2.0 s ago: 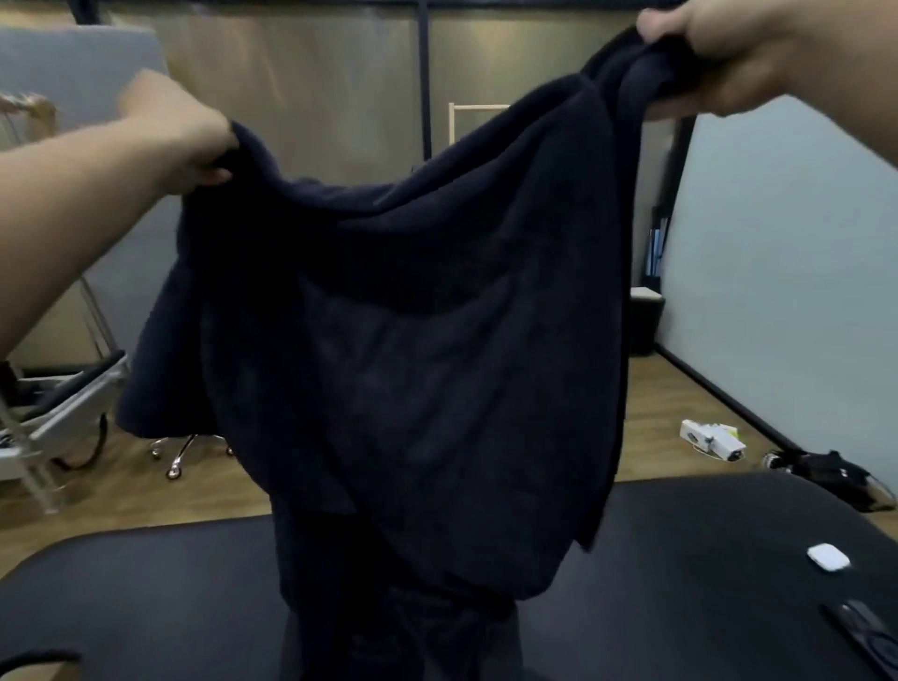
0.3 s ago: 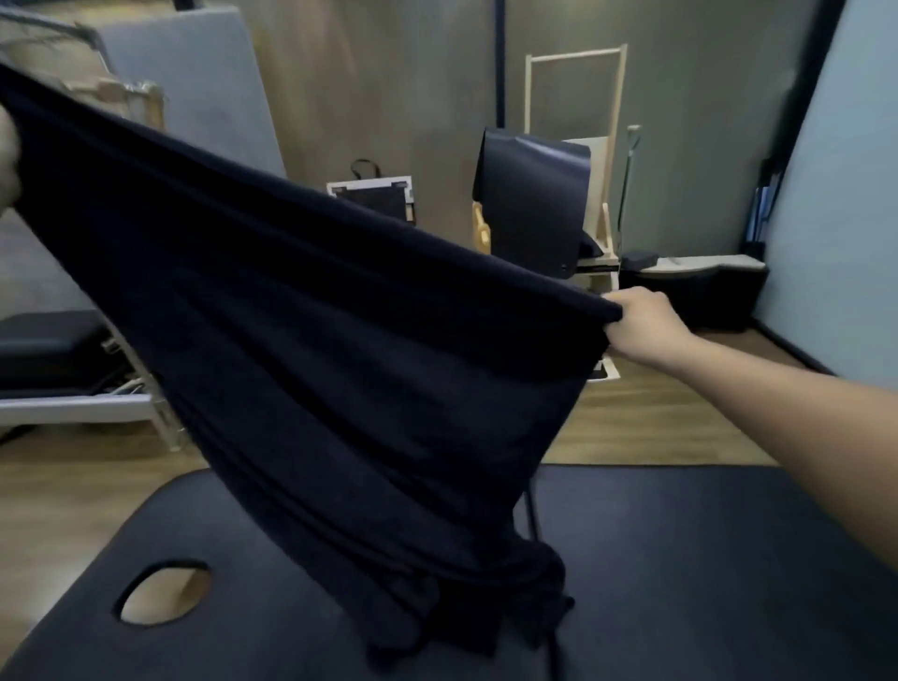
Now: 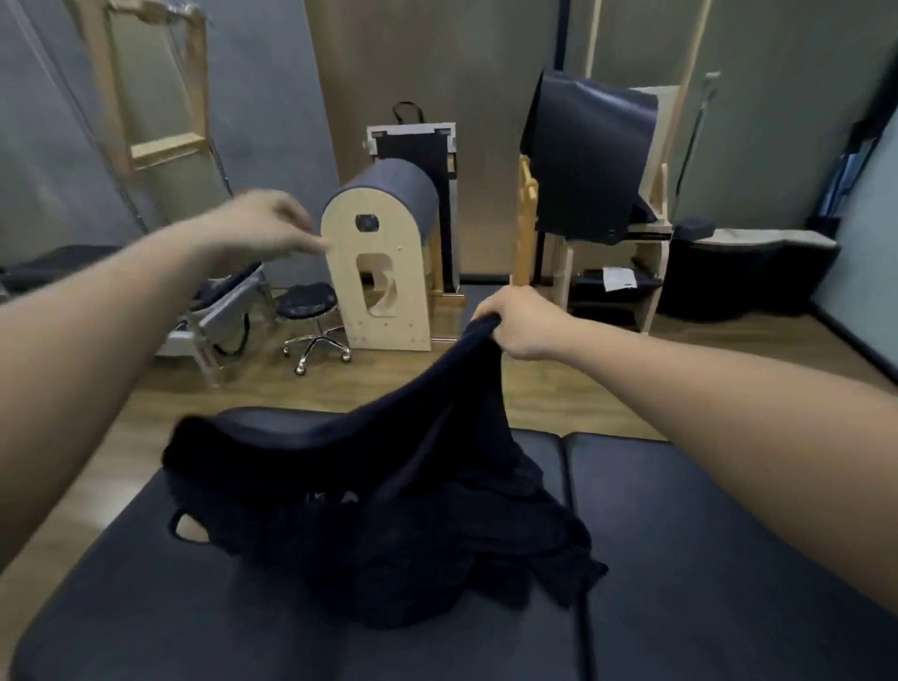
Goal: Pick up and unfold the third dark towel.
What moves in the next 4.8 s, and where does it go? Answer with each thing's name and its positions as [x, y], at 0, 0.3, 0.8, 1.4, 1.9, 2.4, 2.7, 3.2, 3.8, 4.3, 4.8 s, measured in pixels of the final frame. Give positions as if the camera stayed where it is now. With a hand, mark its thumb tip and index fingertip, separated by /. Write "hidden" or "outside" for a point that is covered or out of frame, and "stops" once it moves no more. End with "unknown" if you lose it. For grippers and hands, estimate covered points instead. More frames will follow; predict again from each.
dark navy towel: [400, 491] [408, 488] [408, 495] [474, 479] [475, 414] [440, 395] [428, 371] [451, 321] [476, 339] [457, 374] [443, 347]
left hand: [356, 250]/[325, 234] [429, 323]/[418, 302] [358, 318]/[362, 333] [474, 362]/[488, 335] [473, 267]/[506, 268] [440, 184]/[457, 164] [327, 160]/[340, 141] [454, 153]/[474, 116] [483, 150]/[503, 119] [415, 187]/[431, 159] [427, 201]/[450, 159]
right hand: [502, 324]/[468, 336] [432, 308]/[429, 305] [552, 532]/[561, 529] [542, 424]/[542, 417] [518, 294]/[528, 292] [511, 324]/[513, 308] [577, 278]/[575, 272] [432, 123]/[434, 129] [501, 91]/[487, 104] [439, 197]/[449, 180] [441, 120]/[453, 136]

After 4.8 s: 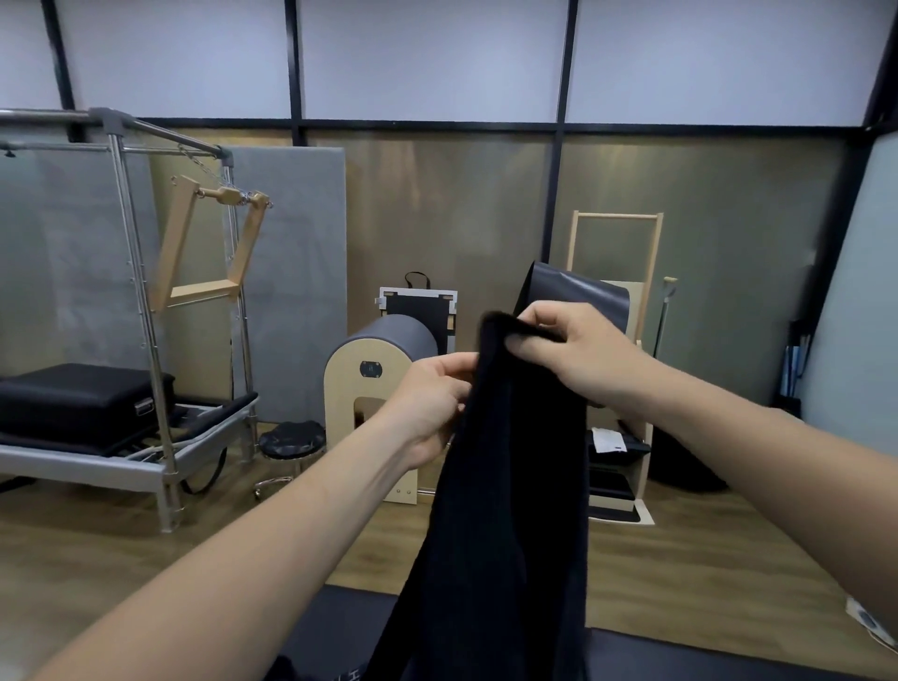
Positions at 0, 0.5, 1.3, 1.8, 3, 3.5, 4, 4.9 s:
dark navy towel: [498, 541] [511, 543] [540, 521] [539, 466] hidden hidden outside outside
left hand: [483, 397]/[508, 367] [504, 374]/[514, 353] [497, 443]/[495, 436] [469, 277]/[471, 279] unknown
right hand: [508, 343]/[516, 354] [500, 371]/[519, 377] [610, 226]/[611, 233] [766, 192]/[763, 221] unknown

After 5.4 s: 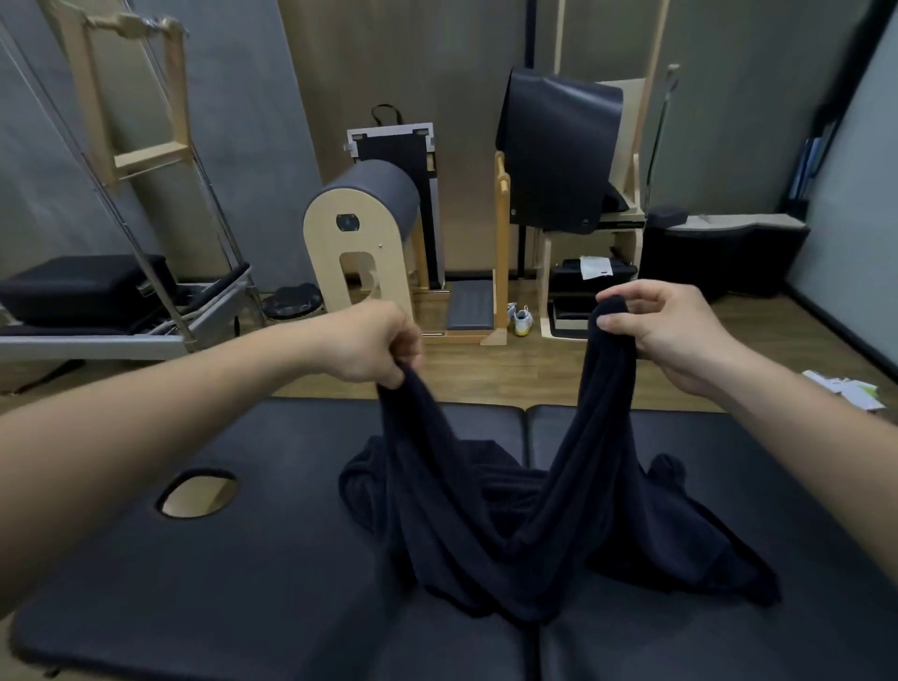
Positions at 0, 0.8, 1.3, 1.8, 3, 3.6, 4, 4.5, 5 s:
dark navy towel: [533, 520] [519, 467] [528, 441] [519, 439] [530, 416] [499, 316] [471, 311] [486, 342] [456, 321]
left hand: [394, 380]/[407, 376] [487, 243]/[512, 255] [506, 256]/[520, 233] [501, 279]/[520, 245] [520, 188]/[532, 180] outside outside outside [202, 3]/outside
right hand: [600, 325]/[594, 302] [505, 274]/[500, 260] [525, 245]/[525, 233] [530, 250]/[533, 240] [521, 165]/[527, 144] [597, 327]/[586, 330] [701, 332]/[680, 319] [546, 420]/[533, 408] [657, 290]/[666, 286]

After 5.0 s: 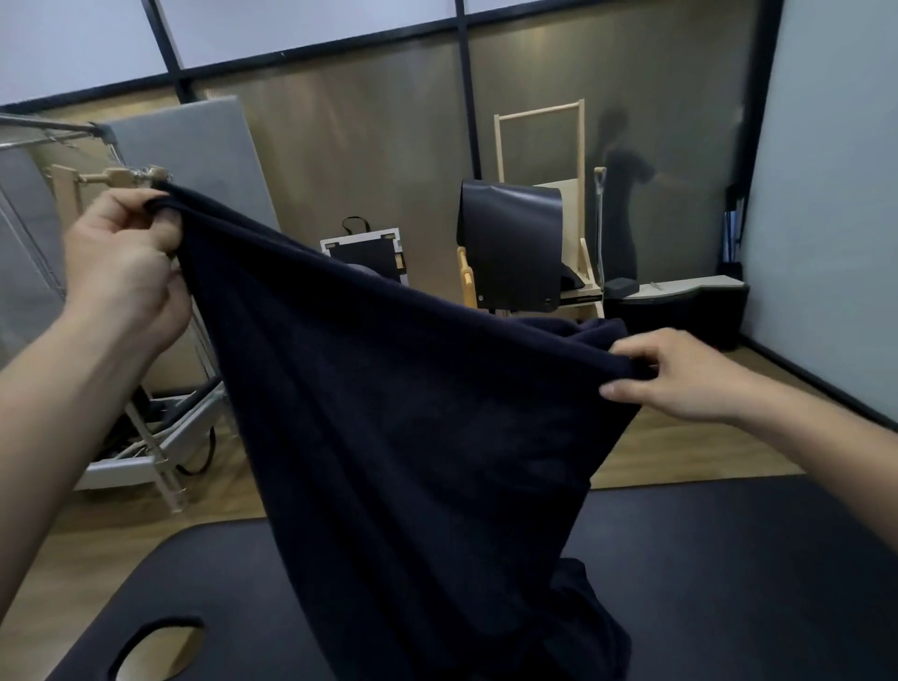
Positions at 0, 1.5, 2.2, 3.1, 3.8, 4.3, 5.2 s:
dark navy towel: [414, 449] [399, 585] [441, 379] [465, 241] [449, 309] [457, 289] [472, 230]
right hand: [597, 394]/[604, 390] [541, 647]/[535, 632] [676, 187]/[633, 203] outside/[738, 13] [684, 127]/[656, 143] [621, 73]/[623, 51] outside

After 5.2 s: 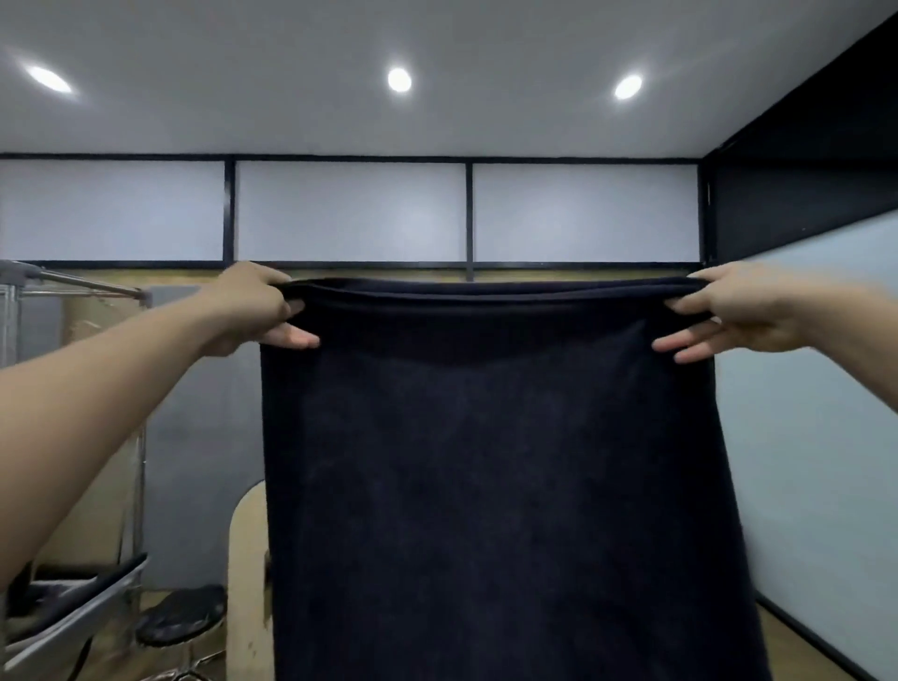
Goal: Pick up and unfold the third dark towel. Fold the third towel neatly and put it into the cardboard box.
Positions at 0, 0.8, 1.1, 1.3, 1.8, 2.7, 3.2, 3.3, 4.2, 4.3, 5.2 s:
dark navy towel: [505, 498] [451, 486] outside outside outside hidden hidden hidden outside outside outside
left hand: [281, 319]/[300, 303] [308, 356]/[318, 348] [223, 575]/[217, 605] outside unknown
right hand: [671, 314]/[656, 307] [614, 346]/[611, 340] [684, 635]/[684, 602] outside unknown

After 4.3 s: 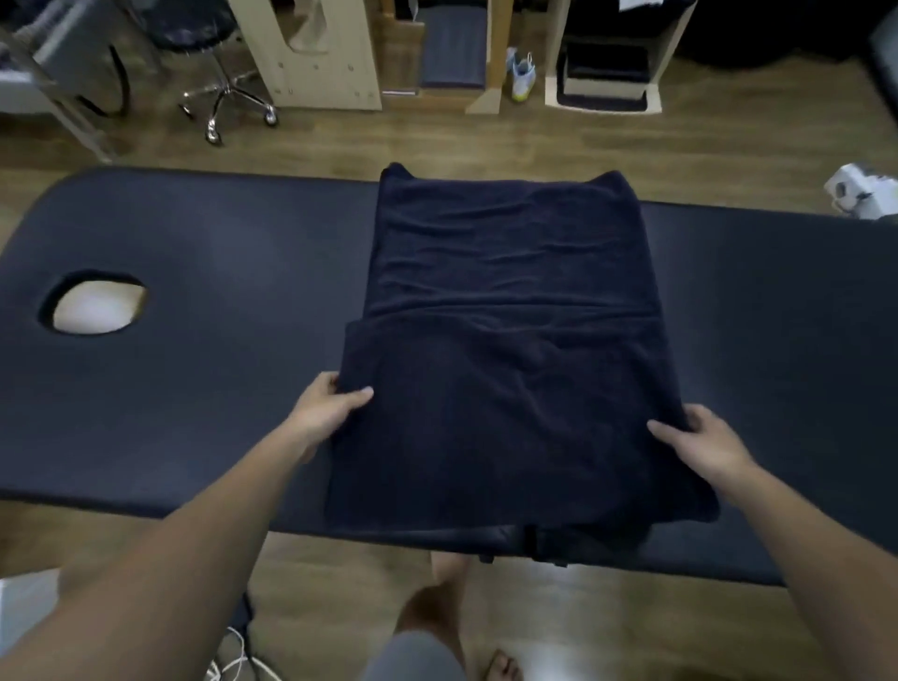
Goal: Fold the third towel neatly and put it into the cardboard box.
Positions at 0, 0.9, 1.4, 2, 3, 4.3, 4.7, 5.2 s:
dark navy towel: [515, 351] [527, 367] [523, 413] [525, 410] [520, 408] [538, 479] [531, 401] [525, 370]
left hand: [373, 387]/[355, 380] [375, 480]/[373, 462] [365, 584]/[367, 579] [366, 567]/[363, 552] [351, 574]/[340, 544] [292, 631]/[342, 585] [356, 500]/[340, 510] [355, 450]/[364, 445]
right hand: [648, 421]/[665, 415] [713, 510]/[695, 488] [716, 616]/[692, 587] [691, 540]/[710, 513] [685, 475]/[697, 480] [787, 590]/[746, 587] [719, 470]/[721, 473] [707, 456]/[685, 462]

